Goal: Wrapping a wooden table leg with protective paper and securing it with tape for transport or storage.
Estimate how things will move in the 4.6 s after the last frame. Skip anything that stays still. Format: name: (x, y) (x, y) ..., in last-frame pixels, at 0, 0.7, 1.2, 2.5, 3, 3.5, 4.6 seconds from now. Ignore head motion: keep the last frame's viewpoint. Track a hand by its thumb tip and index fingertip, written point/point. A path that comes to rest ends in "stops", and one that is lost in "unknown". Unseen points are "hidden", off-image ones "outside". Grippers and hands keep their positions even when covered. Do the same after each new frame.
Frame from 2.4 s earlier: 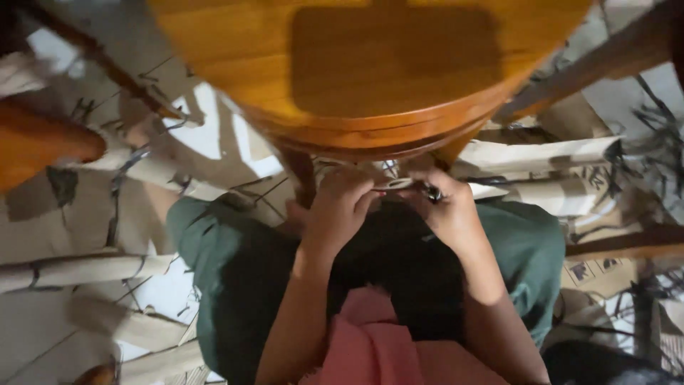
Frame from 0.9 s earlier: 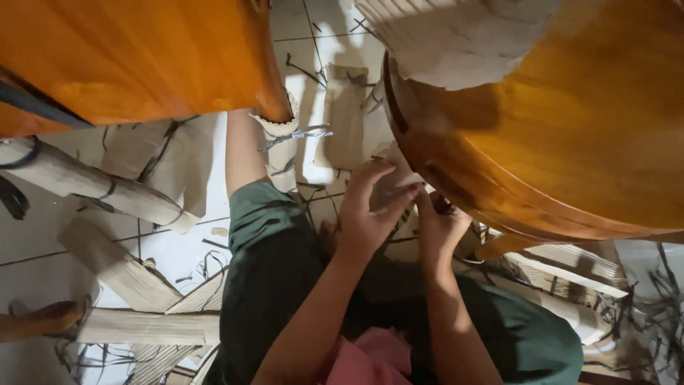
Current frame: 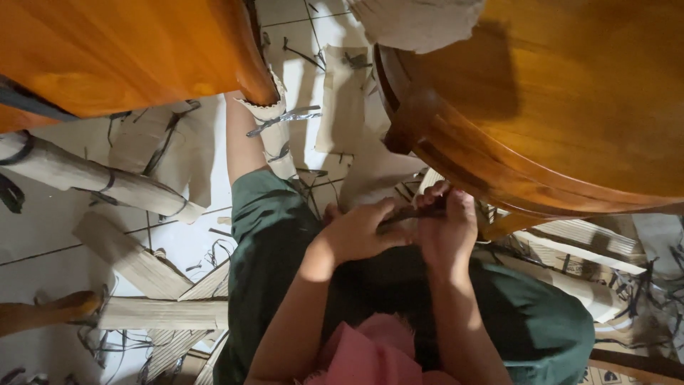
brown cardboard wrapping sheet: (379, 180) (379, 180) (367, 150) (397, 174) (397, 174) (397, 174) (386, 150)
black plastic string: (411, 213) (388, 215) (420, 197) (368, 147) (370, 147) (382, 169) (406, 172)
left hand: (415, 237)/(403, 202) (385, 207)/(385, 215) (398, 183)/(351, 125) (376, 165)/(349, 138) (359, 153)/(364, 147) (376, 172)/(382, 185) (395, 168)/(396, 167)
right hand: (455, 188)/(447, 198) (392, 219)/(388, 211) (440, 213)/(425, 216) (445, 166)/(445, 162) (431, 179)/(428, 183) (437, 195)/(428, 205) (398, 186)/(396, 188)

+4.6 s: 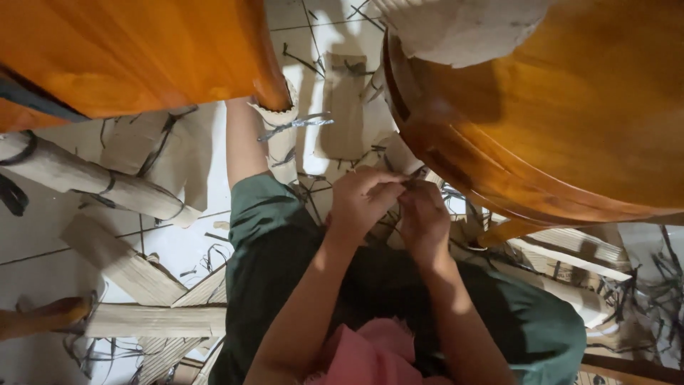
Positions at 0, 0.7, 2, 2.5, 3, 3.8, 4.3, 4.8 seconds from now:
brown cardboard wrapping sheet: (398, 158) (406, 181) stops
black plastic string: (410, 180) (411, 189) (418, 222) (444, 227) (441, 224) (450, 235) (439, 239) (439, 233)
left hand: (400, 176)/(401, 175) (402, 184)/(408, 177) (410, 233)/(413, 244) (420, 256)/(428, 258) (439, 241)/(428, 229) (439, 236)/(450, 226) (442, 237)/(445, 226) (432, 228)/(439, 221)
right hand: (402, 193)/(400, 195) (406, 207)/(405, 205) (421, 236)/(419, 245) (420, 266)/(411, 273) (435, 240)/(434, 244) (466, 232)/(461, 236) (449, 231)/(450, 236) (426, 239)/(438, 232)

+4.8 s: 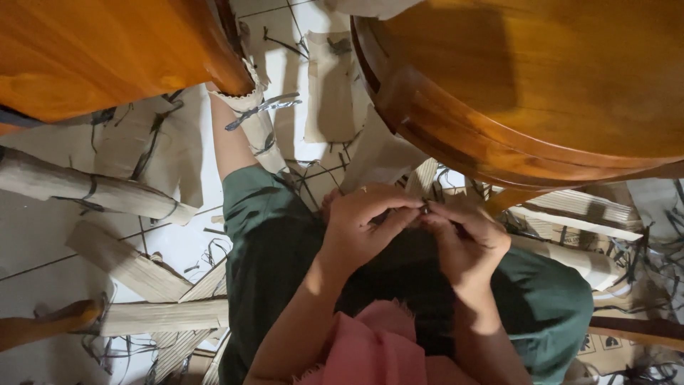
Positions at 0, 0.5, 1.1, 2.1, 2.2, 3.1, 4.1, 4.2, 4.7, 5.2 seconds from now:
black plastic string: (424, 207) (423, 212) (415, 198) (416, 200) (403, 190) (391, 197) (402, 205) (411, 203) (421, 206) (423, 206)
left hand: (415, 203)/(420, 196) (426, 210)/(421, 195) (406, 186)/(414, 179) (383, 214)/(397, 205) (386, 198)/(396, 195) (391, 207)/(394, 203) (395, 216)/(411, 196) (398, 209)/(411, 199) (419, 209)/(419, 198) (421, 210)/(418, 200)
right hand: (414, 215)/(425, 207) (427, 211)/(424, 218) (416, 202)/(414, 203) (435, 193)/(436, 195) (419, 194)/(418, 200) (393, 203)/(397, 192) (403, 208)/(409, 205) (407, 208)/(412, 204) (427, 210)/(424, 205) (424, 207)/(423, 203)

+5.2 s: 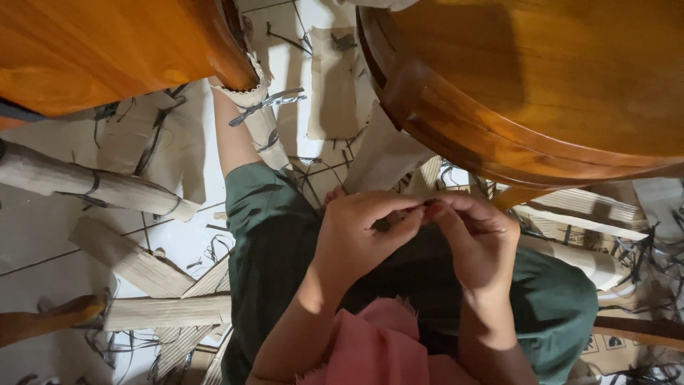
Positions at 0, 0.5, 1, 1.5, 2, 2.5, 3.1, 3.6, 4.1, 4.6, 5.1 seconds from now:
black plastic string: (429, 203) (431, 204) (431, 202) (430, 203) (429, 204) (428, 200) (389, 184) (357, 187) (368, 210) stops
left hand: (427, 207)/(423, 197) (434, 212)/(424, 203) (431, 209)/(421, 208) (430, 209)/(422, 210) (433, 206)/(428, 201) (427, 206)/(425, 198) (348, 154)/(355, 153) (321, 151)/(330, 149) (337, 152)/(341, 148) (311, 143)/(319, 145) (324, 146)/(332, 150)
right hand: (430, 204)/(429, 200) (436, 208)/(432, 203) (446, 204)/(439, 199) (444, 206)/(437, 199) (438, 207)/(433, 203) (435, 203)/(431, 198) (463, 206)/(465, 209) (397, 235)/(405, 227) (450, 226)/(450, 229) (440, 225)/(439, 228) (438, 223)/(434, 225)

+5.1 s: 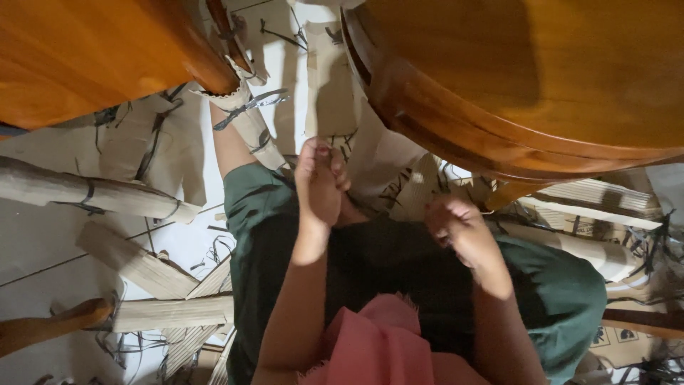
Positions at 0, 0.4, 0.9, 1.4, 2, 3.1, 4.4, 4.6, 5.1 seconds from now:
brown cardboard wrapping sheet: (383, 160) (383, 160) (371, 141) (380, 154) (380, 154) (378, 163) (383, 151) (383, 144) (379, 145)
black plastic string: (369, 209) (402, 172) (475, 185) (447, 163) (350, 121) (357, 147) (383, 156) (369, 162) (367, 152)
left hand: (318, 144)/(327, 148) (362, 155)/(353, 146) (381, 157)/(348, 133) (349, 155)/(333, 132) (327, 123)/(333, 107) (360, 166)/(365, 157) (394, 161)/(397, 149) (376, 161)/(381, 154) (350, 132)/(360, 128)
right hand: (437, 219)/(433, 221) (437, 216)/(436, 214) (482, 201)/(472, 200) (439, 147)/(439, 155) (434, 147)/(434, 152) (398, 189)/(389, 186) (395, 178)/(398, 162) (387, 166)/(387, 157) (395, 166)/(383, 162)

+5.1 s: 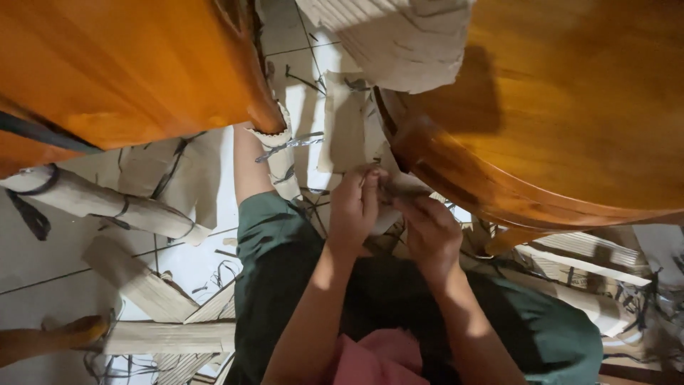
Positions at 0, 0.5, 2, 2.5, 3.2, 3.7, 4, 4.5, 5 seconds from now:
brown cardboard wrapping sheet: (395, 187) (383, 196) (388, 179) (392, 174) stops
black plastic string: (385, 192) (387, 188) (394, 182) (399, 185) (408, 198) (394, 192) (393, 180) (393, 178) (399, 182)
left hand: (372, 175)/(381, 171) (356, 176)/(363, 180) (355, 142)/(366, 154) (379, 174)/(377, 170) (392, 178)/(395, 173) (386, 181)/(397, 184) (391, 183)/(397, 185) (394, 181)/(392, 178) (390, 175)/(389, 168)
right hand: (409, 208)/(398, 203) (407, 206)/(400, 208) (430, 226)/(427, 224) (410, 198)/(411, 199) (413, 229)/(412, 231) (393, 194)/(396, 186) (399, 190)/(402, 187) (407, 195)/(407, 196) (398, 191)/(398, 184)

